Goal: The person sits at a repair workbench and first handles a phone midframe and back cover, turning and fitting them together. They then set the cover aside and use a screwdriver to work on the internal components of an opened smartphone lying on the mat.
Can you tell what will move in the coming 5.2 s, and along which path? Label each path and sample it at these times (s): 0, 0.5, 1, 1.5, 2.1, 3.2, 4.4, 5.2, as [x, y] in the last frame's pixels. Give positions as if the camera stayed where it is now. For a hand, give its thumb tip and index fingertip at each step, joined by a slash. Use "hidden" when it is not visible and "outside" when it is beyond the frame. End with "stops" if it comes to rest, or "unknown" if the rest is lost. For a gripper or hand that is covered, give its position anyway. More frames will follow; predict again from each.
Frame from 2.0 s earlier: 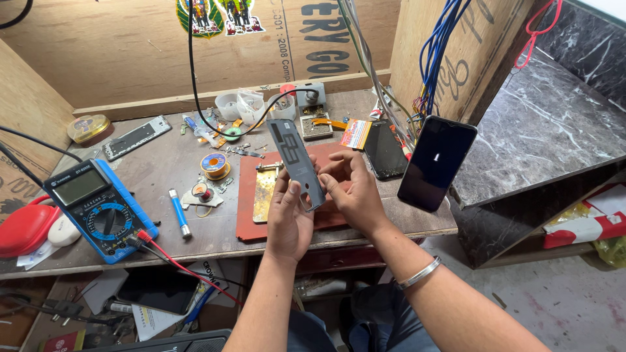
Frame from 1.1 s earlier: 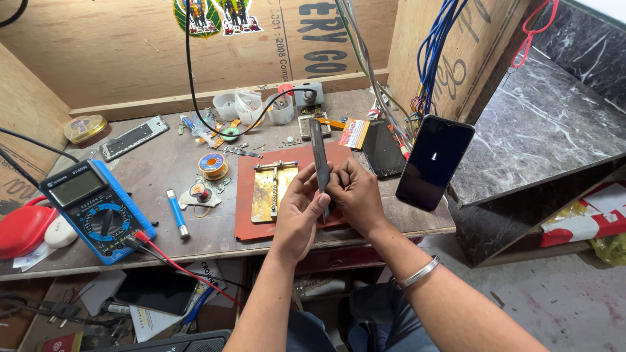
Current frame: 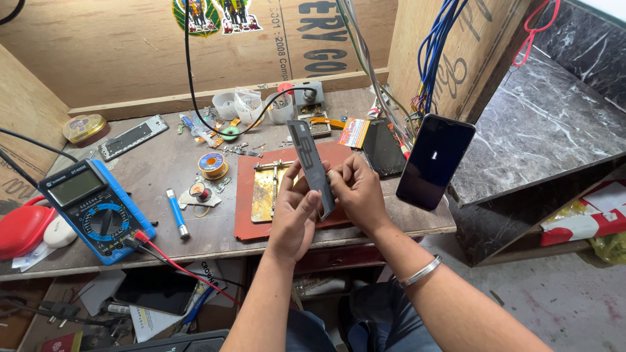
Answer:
grey phone back cover: [311, 168] [320, 165] [317, 167] [300, 169] [322, 171] [324, 173] [328, 174] [312, 172]
left hand: [317, 194]/[306, 157] [332, 198]/[317, 162] [324, 192]/[312, 161] [291, 180]/[303, 162] [323, 194]/[319, 167] [324, 194]/[320, 167] [332, 197]/[323, 167] [305, 185]/[310, 165]
right hand: [331, 173]/[349, 181] [328, 176]/[340, 176] [333, 181]/[344, 180] [347, 160]/[354, 149] [332, 169]/[337, 169] [334, 168]/[351, 176] [334, 174]/[346, 175] [341, 163]/[354, 159]

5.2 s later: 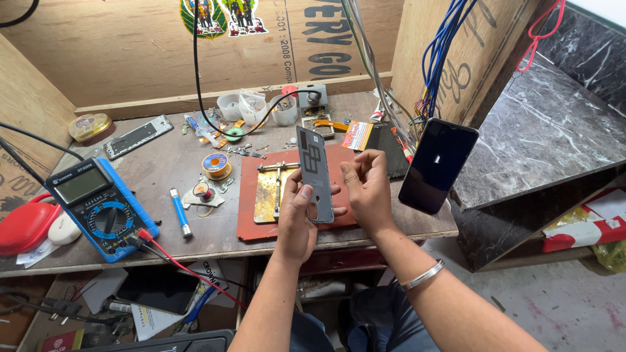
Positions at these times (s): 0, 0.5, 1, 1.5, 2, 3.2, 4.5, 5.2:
grey phone back cover: [315, 174] [333, 177] [337, 178] [320, 173] [321, 175] [317, 174] [327, 183] [315, 181]
left hand: [308, 186]/[313, 167] [339, 200]/[331, 173] [346, 203]/[332, 173] [322, 187]/[318, 168] [322, 191]/[319, 170] [313, 187]/[316, 171] [321, 196]/[324, 176] [304, 192]/[312, 171]
right hand: [344, 165]/[357, 161] [336, 172]/[348, 161] [341, 174]/[352, 175] [357, 188]/[368, 182] [335, 171]/[348, 154] [349, 171]/[355, 170] [341, 168]/[351, 175] [343, 169]/[357, 170]

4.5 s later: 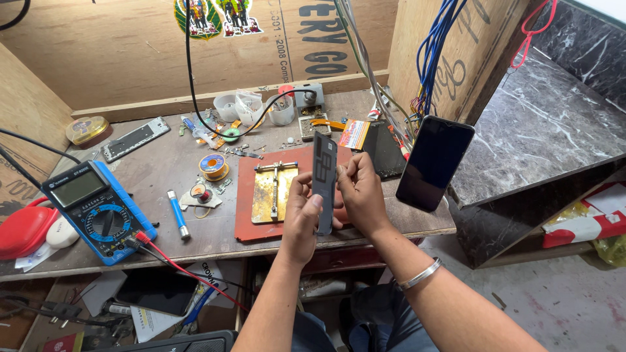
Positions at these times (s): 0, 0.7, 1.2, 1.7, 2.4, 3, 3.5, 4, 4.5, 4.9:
grey phone back cover: [325, 182] [313, 180] [320, 182] [328, 185] [334, 183] [334, 182] [319, 174] [296, 175] [325, 182] [317, 210]
left hand: [318, 195]/[321, 175] [302, 191]/[310, 170] [312, 193]/[316, 169] [322, 198]/[325, 174] [338, 206]/[332, 178] [342, 206]/[329, 173] [327, 195]/[318, 170] [292, 183]/[299, 172] [322, 199]/[324, 174] [298, 193]/[313, 176]
right hand: [339, 166]/[349, 174] [340, 168]/[354, 169] [334, 172]/[346, 163] [339, 168]/[355, 177] [337, 169]/[352, 177] [342, 168]/[357, 171] [345, 179]/[363, 176] [355, 176]/[364, 174] [334, 171]/[344, 154] [328, 186]/[336, 177]

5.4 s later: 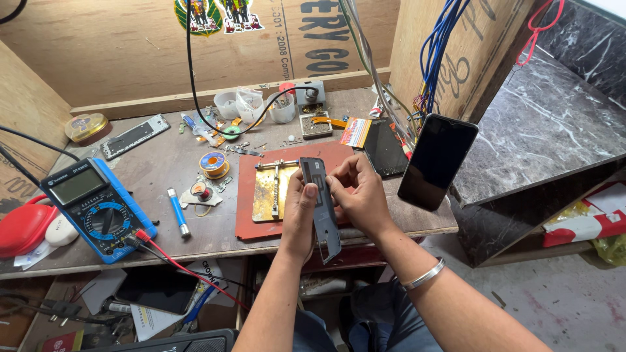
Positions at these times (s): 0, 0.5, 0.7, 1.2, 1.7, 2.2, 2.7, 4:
right hand: [329, 179]/[342, 175] [329, 178]/[351, 184] [335, 176]/[352, 183] [329, 180]/[350, 189] [329, 178]/[353, 184] [332, 176]/[352, 186] [330, 180]/[354, 187] [336, 174]/[349, 180]

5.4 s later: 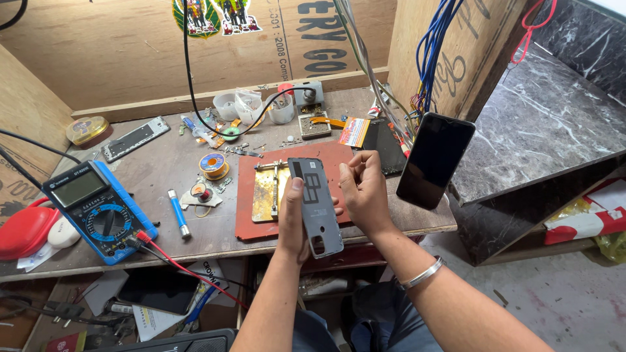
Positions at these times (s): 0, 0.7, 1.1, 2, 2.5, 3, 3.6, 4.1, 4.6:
grey phone back cover: [316, 206] [321, 208] [324, 213] stops
left hand: [295, 181]/[317, 181] [303, 183]/[326, 177] [317, 187]/[329, 170] [321, 189]/[330, 170] [315, 187]/[326, 169] [309, 185]/[321, 165] [311, 186]/[326, 171] [317, 190]/[331, 172] [315, 188]/[330, 175]
right hand: [343, 168]/[352, 165] [331, 173]/[337, 158] [332, 174]/[345, 175] [332, 173]/[355, 178] [333, 176]/[353, 177] [334, 175]/[346, 175] [336, 175]/[347, 175] [332, 179]/[352, 185] [331, 179]/[354, 184]

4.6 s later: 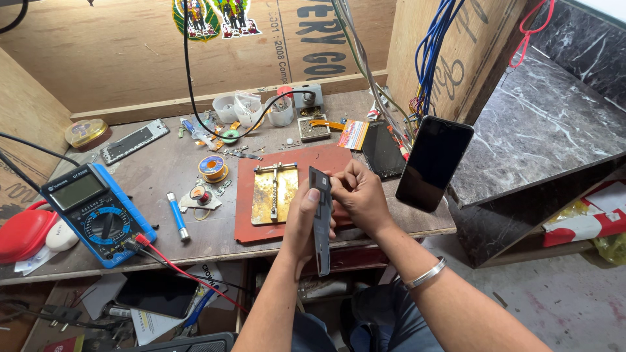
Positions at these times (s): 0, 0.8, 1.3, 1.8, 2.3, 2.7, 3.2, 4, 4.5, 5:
grey phone back cover: [321, 219] [327, 221] [337, 221] [335, 220] [330, 212] [322, 207] [327, 210] [382, 153] stops
black-screen smartphone with open back: [434, 164] [434, 164] [434, 164] [434, 164] [434, 164] [434, 164] [434, 164] [434, 176] [418, 183] [326, 212]
left hand: [314, 190]/[329, 177] [328, 193]/[328, 175] [345, 198]/[331, 173] [338, 194]/[333, 173] [326, 183]/[327, 169] [305, 182]/[325, 176] [323, 197]/[327, 181] [371, 165]/[352, 135] [286, 213]/[273, 195] [274, 200]/[268, 192]
right hand: [330, 181]/[353, 186] [331, 178]/[348, 176] [334, 186]/[351, 184] [345, 176]/[364, 164] [351, 196]/[361, 174] [373, 197]/[384, 191] [369, 258]/[370, 223] [429, 208]/[452, 190] [418, 214]/[421, 200] [362, 221]/[348, 207]

